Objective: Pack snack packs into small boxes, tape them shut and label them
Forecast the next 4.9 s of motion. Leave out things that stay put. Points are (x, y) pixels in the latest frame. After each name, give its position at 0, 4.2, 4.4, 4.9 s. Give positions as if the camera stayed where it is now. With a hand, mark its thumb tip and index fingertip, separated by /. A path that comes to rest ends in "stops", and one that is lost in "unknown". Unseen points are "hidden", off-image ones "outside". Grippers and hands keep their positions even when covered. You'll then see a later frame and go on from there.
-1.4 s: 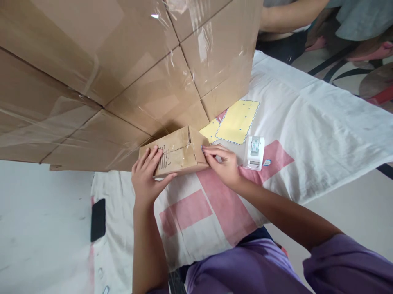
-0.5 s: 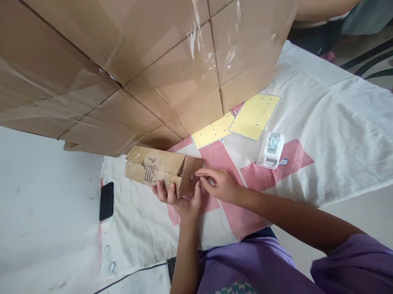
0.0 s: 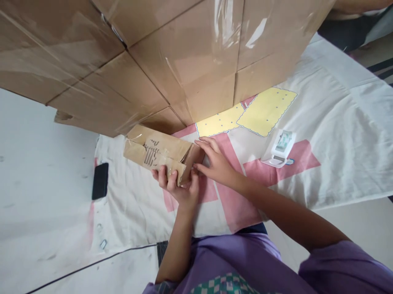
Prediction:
small cardboard box with printed text: (163, 155) (347, 61) (330, 44) (335, 59)
small blue-edged white label: hidden outside (392, 53) (369, 38)
left hand: (191, 171)/(177, 171) (370, 70)/(373, 58) (350, 68)/(348, 41) (123, 151)/(124, 155)
right hand: (196, 164)/(193, 144) (369, 103)/outside (373, 105)/(387, 93) (255, 130)/(245, 134)

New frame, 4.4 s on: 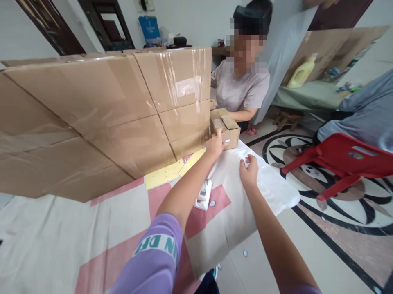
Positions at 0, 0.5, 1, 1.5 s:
small cardboard box with printed text: (225, 128) (230, 135) stops
small cardboard box with shiny taped flaps: hidden outside (21, 166) (14, 166)
small blue-edged white label: (228, 141) (203, 140) hidden hidden
left hand: (226, 143)/(221, 132) (39, 214)/(39, 220) (2, 185)/(20, 178) (0, 183)/(22, 178)
right hand: (243, 160)/(247, 154) (177, 179)/(171, 183) (46, 194)/(61, 177) (63, 179)/(76, 171)

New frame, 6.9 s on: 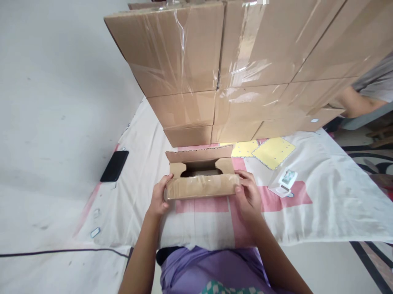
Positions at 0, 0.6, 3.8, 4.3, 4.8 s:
small cardboard box with shiny taped flaps: (201, 176) (203, 183) (213, 172) (205, 172) (199, 172)
right hand: (236, 188)/(234, 183) (243, 174)/(249, 155) (239, 181)/(238, 163) (258, 178)/(259, 164) (302, 160)/(296, 159)

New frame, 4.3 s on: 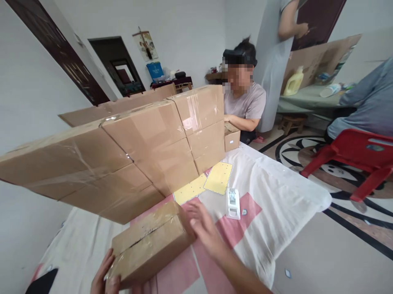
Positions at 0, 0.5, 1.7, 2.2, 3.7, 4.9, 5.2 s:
right hand: (194, 220)/(191, 204) (230, 177)/(228, 176) (229, 177)/(225, 181) stops

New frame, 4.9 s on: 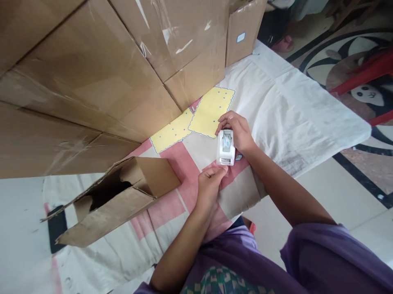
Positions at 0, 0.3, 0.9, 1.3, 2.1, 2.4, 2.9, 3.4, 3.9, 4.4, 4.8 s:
small cardboard box with shiny taped flaps: (117, 200) (117, 200) (117, 200) (117, 200) (117, 200) (117, 200) (117, 200) (117, 200) (132, 201) (137, 185) (137, 181)
strip of clear tape: hidden hidden hidden hidden hidden (225, 172) (179, 255) outside (75, 264) (107, 206) (113, 194)
left hand: (230, 164)/(224, 178) (231, 164)/(225, 178) (230, 161)/(223, 178) (230, 162)/(223, 177) (231, 166)/(222, 179) (233, 175)/(227, 185) (181, 266)/(184, 255) (140, 264)/(134, 236) (89, 230)/(77, 204) (134, 212)/(117, 196) (132, 209)/(114, 192)
right hand: (229, 111)/(221, 123) (229, 112)/(221, 123) (228, 112)/(221, 123) (229, 113)/(221, 123) (228, 113)/(222, 124) (227, 116)/(223, 122) (169, 270)/(173, 248) outside (66, 274)/(92, 256) (101, 208)/(112, 203) (111, 195)/(120, 194)

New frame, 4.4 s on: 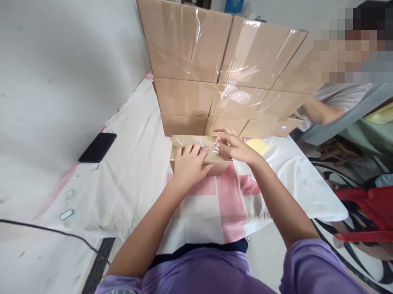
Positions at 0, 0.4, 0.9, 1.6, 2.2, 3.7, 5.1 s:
small cardboard box with shiny taped flaps: (201, 155) (200, 154) (198, 155) (200, 156) (194, 156) (178, 176) (182, 161)
small blue-edged white label: hidden hidden hidden hidden hidden (273, 138) (221, 165)
left hand: (209, 164)/(208, 149) (209, 162)/(209, 145) (210, 161)/(212, 152) (210, 161)/(211, 153) (210, 165)/(211, 156) (202, 188)/(206, 188) (196, 166)/(194, 166)
right hand: (216, 145)/(218, 148) (212, 145)/(214, 148) (212, 145)/(213, 147) (213, 142)/(218, 139) (214, 142)/(221, 141) (274, 140)/(272, 142) (221, 167)/(224, 168)

